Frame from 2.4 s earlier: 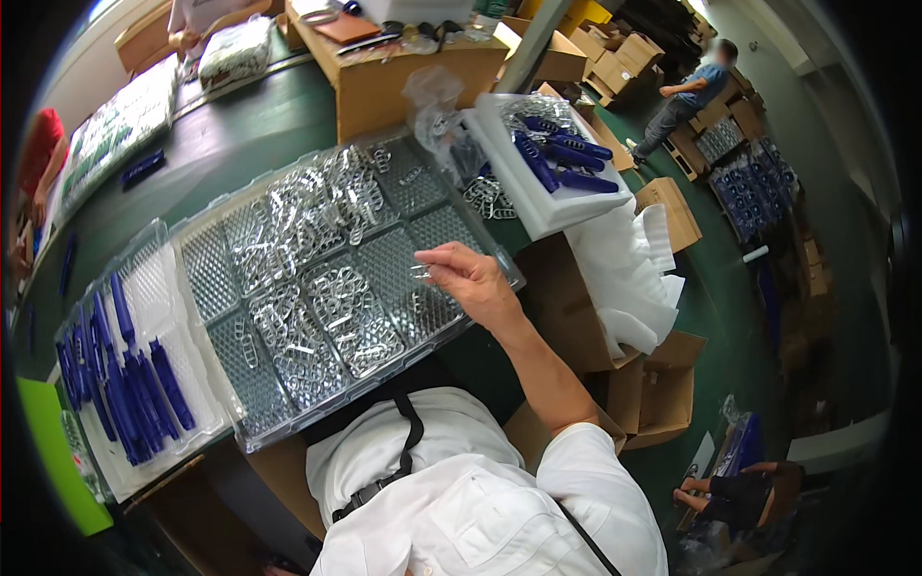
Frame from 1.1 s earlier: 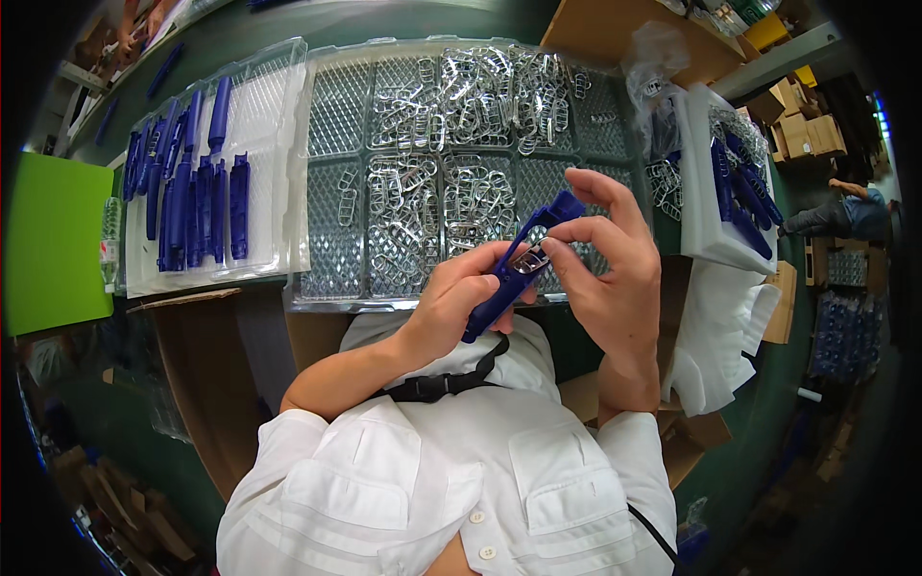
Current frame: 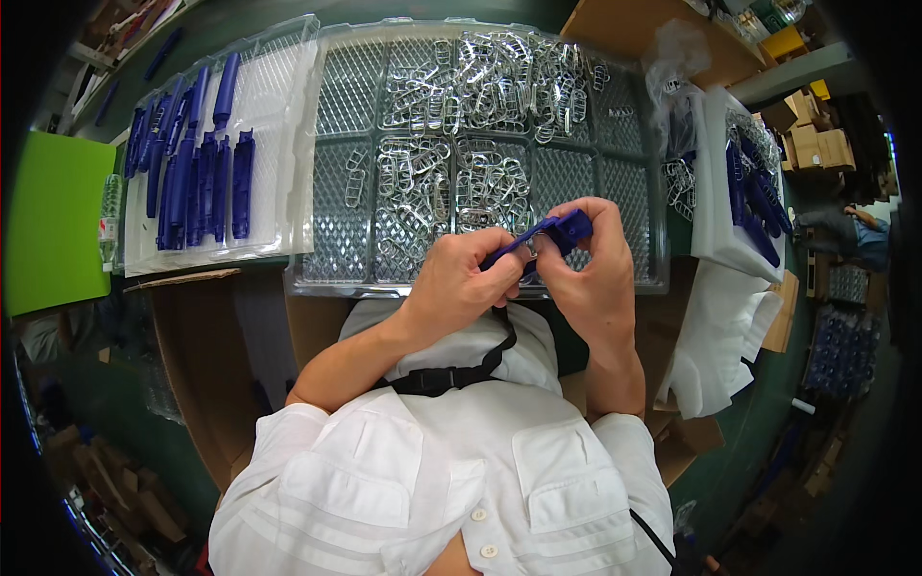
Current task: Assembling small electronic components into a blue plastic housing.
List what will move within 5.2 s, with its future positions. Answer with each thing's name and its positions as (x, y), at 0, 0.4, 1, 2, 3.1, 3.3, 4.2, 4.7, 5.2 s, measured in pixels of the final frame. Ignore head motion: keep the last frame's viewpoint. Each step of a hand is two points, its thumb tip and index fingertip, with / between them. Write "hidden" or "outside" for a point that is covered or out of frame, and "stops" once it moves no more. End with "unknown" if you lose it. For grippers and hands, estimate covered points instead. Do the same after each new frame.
blue plastic housing: (533, 239) (537, 232) (524, 225) (277, 8) stops
blue plastic housing: hidden hidden hidden hidden hidden (275, 405) (529, 260) (529, 265) (526, 273)
silver button frame: (532, 248) (536, 240) (556, 237) hidden hidden hidden hidden hidden hidden
silver button frame: hidden hidden hidden (563, 149) (581, 176) (565, 194) (559, 286) (526, 276) (519, 274)
left hand: (518, 254)/(522, 265) (520, 245)/(516, 252) (489, 277)/(490, 214) (157, 110)/(154, 81) (306, 393)/(302, 401) (284, 402)/(275, 406) (520, 303)/(529, 269) (520, 309)/(528, 284) (500, 312)/(520, 280)
right hand: (541, 237)/(565, 212) (547, 231)/(565, 202) (574, 233)/(598, 217) (582, 156)/(583, 147) (581, 188)/(586, 169) (564, 200)/(564, 184) (583, 279)/(590, 268) (557, 259)/(556, 252) (552, 251)/(570, 226)

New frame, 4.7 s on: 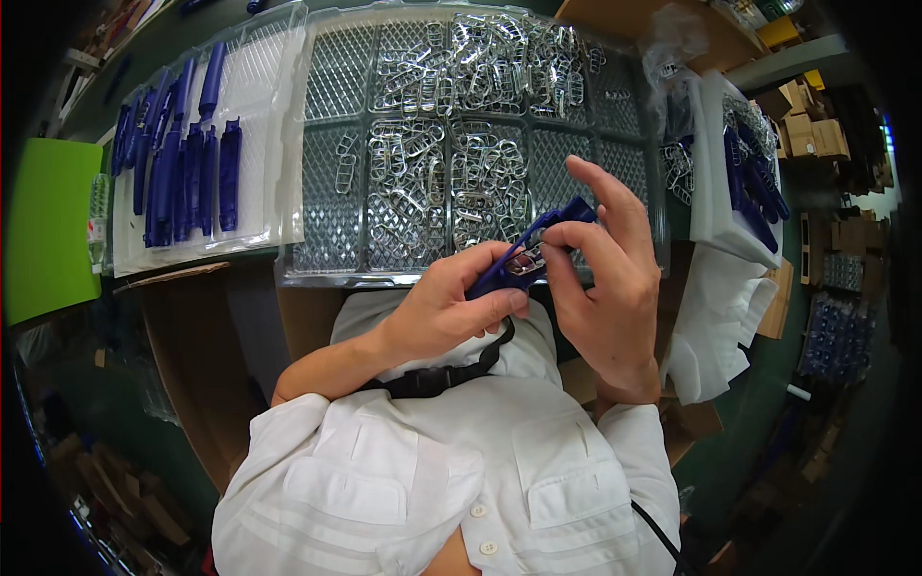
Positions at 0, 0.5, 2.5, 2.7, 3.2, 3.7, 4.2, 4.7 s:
blue plastic housing: (527, 251) (523, 258) (413, 32) outside outside stops
silver button frame: (527, 261) (519, 259) (429, 11) outside hidden hidden hidden hidden
silver button frame: hidden hidden (568, 236) (561, 236) (545, 145) (520, 79) (590, 122) (584, 164)
left hand: (520, 296)/(528, 269) (500, 299)/(520, 265) (390, 65)/(383, 35) outside (130, 226)/(114, 207) (264, 410)/(257, 409) (275, 397)/(268, 405) (257, 401)/(250, 404)
right hand: (559, 242)/(559, 234) (554, 234)/(572, 208) (550, 226)/(552, 216) (542, 225)/(545, 215) (552, 147)/(552, 142) (528, 78)/(528, 63) (602, 128)/(596, 112) (597, 170)/(594, 159)

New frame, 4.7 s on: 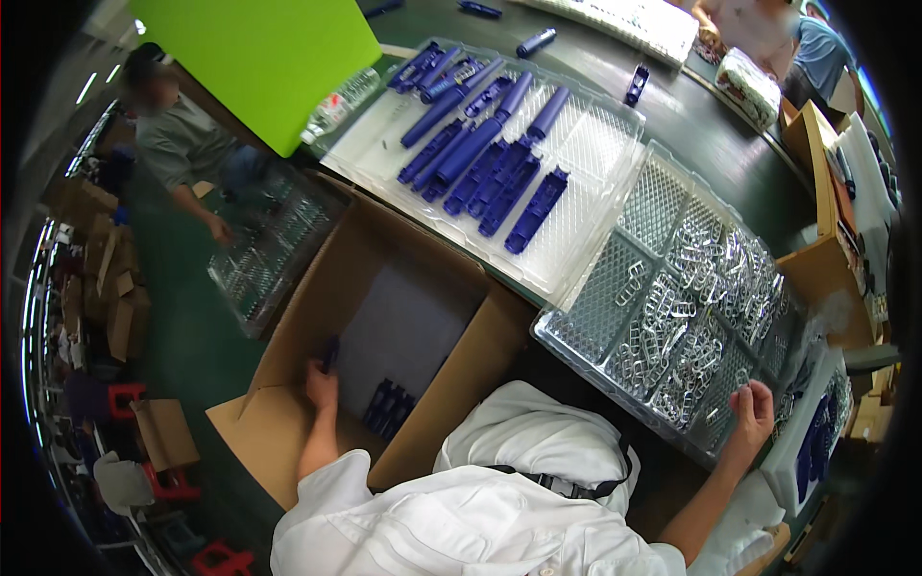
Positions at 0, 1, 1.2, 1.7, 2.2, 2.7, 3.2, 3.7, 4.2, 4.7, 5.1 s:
blue plastic housing: (329, 357) (701, 409) (699, 415) (702, 406) (697, 407) (689, 399) (690, 415) (686, 412) (697, 346) (722, 135) (647, 103)
silver button frame: (742, 380) (755, 414) (741, 421) (719, 408) (710, 409) (704, 400) (722, 414) (721, 414) (738, 352) (745, 140) hidden
silver button frame: hidden hidden hidden hidden hidden hidden hidden hidden hidden (684, 402) (718, 418)
left hand: (328, 365)/(319, 362) (725, 401)/(728, 406) (702, 422)/(723, 408) (686, 421)/(709, 405) (695, 418)/(697, 415) (697, 402)/(688, 409) (683, 420)/(700, 392) (673, 423)/(703, 387) (689, 359)/(715, 322) (722, 148)/(715, 118) (595, 74)/(585, 41)
right hand: (747, 388)/(749, 380) (765, 418)/(776, 409) (756, 420)/(769, 411) (735, 404)/(745, 403) (721, 404)/(744, 392) (719, 399)/(736, 394) (734, 422)/(751, 393) (730, 423)/(747, 392) (690, 405)/(706, 392) (683, 402)/(693, 397) (716, 416)/(722, 415)

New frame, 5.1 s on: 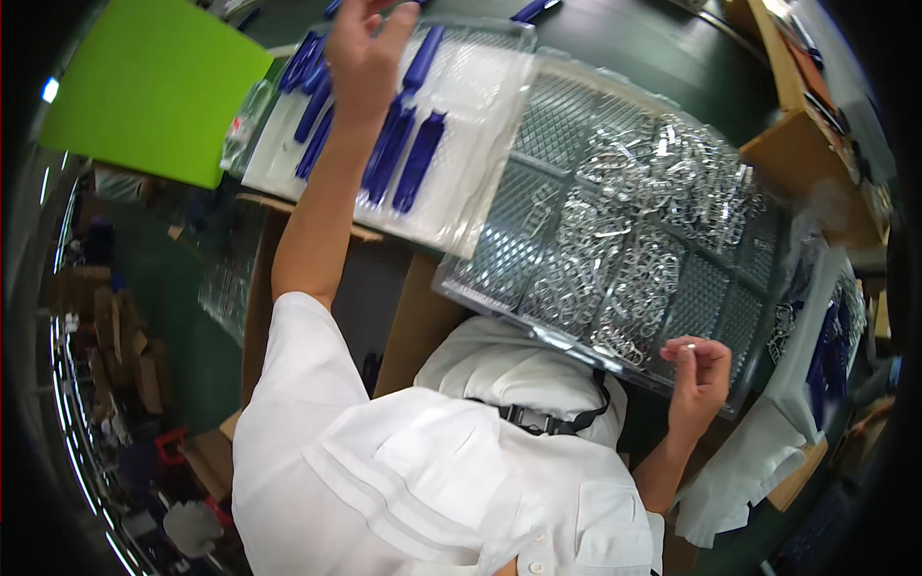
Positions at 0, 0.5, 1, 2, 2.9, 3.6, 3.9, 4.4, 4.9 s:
blue plastic housing: hidden hidden (372, 371) (326, 304) (612, 365) (631, 340) (631, 337) (631, 364) (632, 285)
silver button frame: (686, 350) (690, 308) (680, 313) (688, 309) (624, 360) (632, 344) (629, 342) (647, 365) (651, 293)
left hand: (411, 12)/outside (351, 362)/(348, 359) (373, 374)/(366, 365) (309, 295)/(344, 279) (598, 364)/(627, 368) (627, 354)/(615, 370) (627, 347)/(614, 362) (600, 373)/(634, 337) (609, 293)/(634, 250)
right hand: (684, 347)/(691, 346) (696, 305)/(691, 300) (690, 304)/(686, 291) (708, 312)/(710, 296) (655, 361)/(664, 362) (654, 344)/(682, 323) (648, 340)/(672, 330) (668, 368)/(707, 368) (668, 338)/(687, 326)

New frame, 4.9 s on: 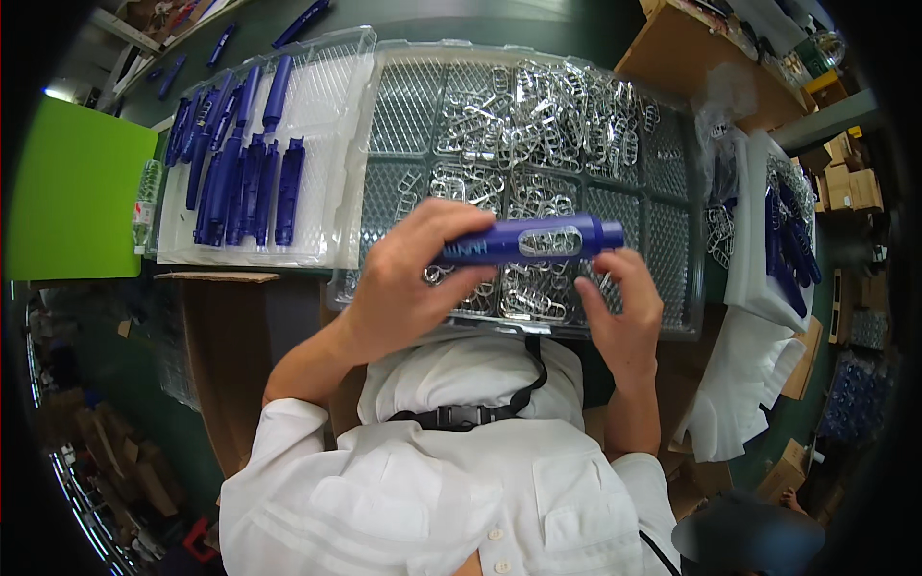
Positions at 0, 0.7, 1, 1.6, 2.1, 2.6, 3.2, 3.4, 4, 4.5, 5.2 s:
blue plastic housing: (524, 240) hidden hidden (277, 26) stops
blue plastic housing: hidden hidden hidden (345, 401) (255, 374) (431, 273) (468, 271) (481, 255) (503, 242) (558, 275) (551, 271)
silver button frame: (549, 242) hidden hidden (309, 8) (309, 8) (309, 8) (309, 8) (309, 8) (309, 8) hidden hidden
silver button frame: hidden hidden hidden (557, 261) (551, 226) (550, 243) (539, 238) (529, 231) (550, 251) (578, 280) (621, 289)
left hand: (485, 257)/(490, 204) (172, 206)/(155, 191) (306, 381)/(301, 374) (349, 411)/(338, 407) (254, 379)/(259, 368) (393, 271)/(448, 250) (440, 262)/(484, 253) (460, 245)/(500, 243) (478, 229)/(524, 221) (530, 305)/(572, 253) (544, 298)/(564, 263)
right hand: (583, 282)/(597, 262) (555, 298)/(543, 284) (561, 284)/(552, 267) (561, 271)/(568, 260) (546, 240)/(560, 230) (540, 239)/(557, 230) (527, 240)/(553, 227) (524, 236)/(546, 225) (585, 253)/(591, 244) (611, 269)/(625, 254) (631, 286)/(644, 275)

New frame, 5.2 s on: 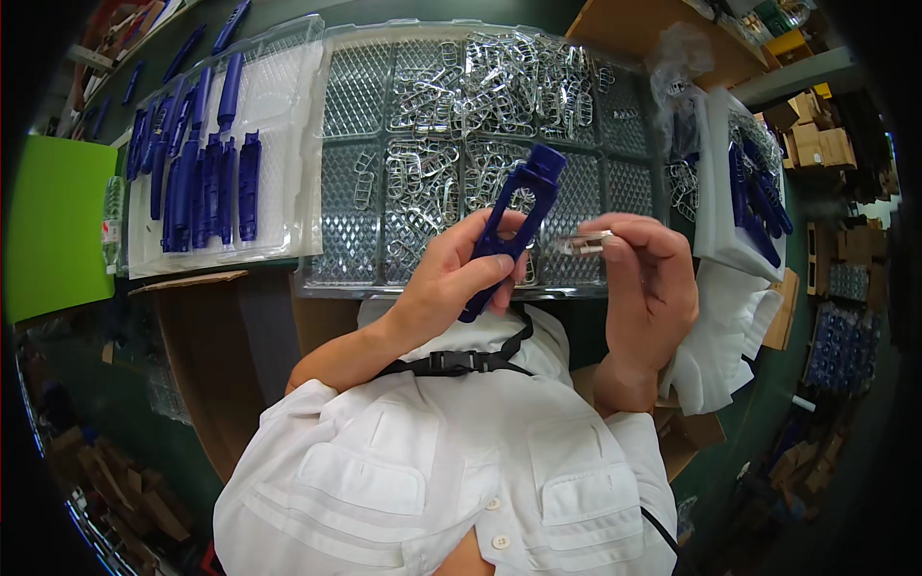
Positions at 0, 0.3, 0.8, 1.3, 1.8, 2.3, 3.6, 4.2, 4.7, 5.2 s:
blue plastic housing: (511, 233) (517, 223) (492, 205) (531, 252) (539, 249) (542, 251) (512, 252) outside hidden hidden
silver button frame: (582, 243) (547, 285) (539, 245) (567, 243) (535, 256) (543, 257) (538, 251) outside hidden hidden
silver button frame: hidden hidden hidden hidden hidden hidden hidden hidden (537, 234) (559, 200)
left hand: (507, 261)/(524, 225) (539, 274)/(528, 221) (528, 241)/(511, 195) (512, 271)/(543, 237) (509, 277)/(542, 253) (534, 270)/(532, 279) (469, 274)/(474, 216) outside (204, 354)/(196, 347) (356, 391)/(342, 382)
right hand: (592, 240)/(604, 228) (556, 256)/(562, 225) (544, 265)/(552, 241) (589, 245)/(601, 230) (556, 234)/(565, 226) (558, 239)/(590, 203) (567, 244)/(603, 236) (514, 262)/(514, 240) (540, 232)/(534, 222) (554, 195)/(553, 188)

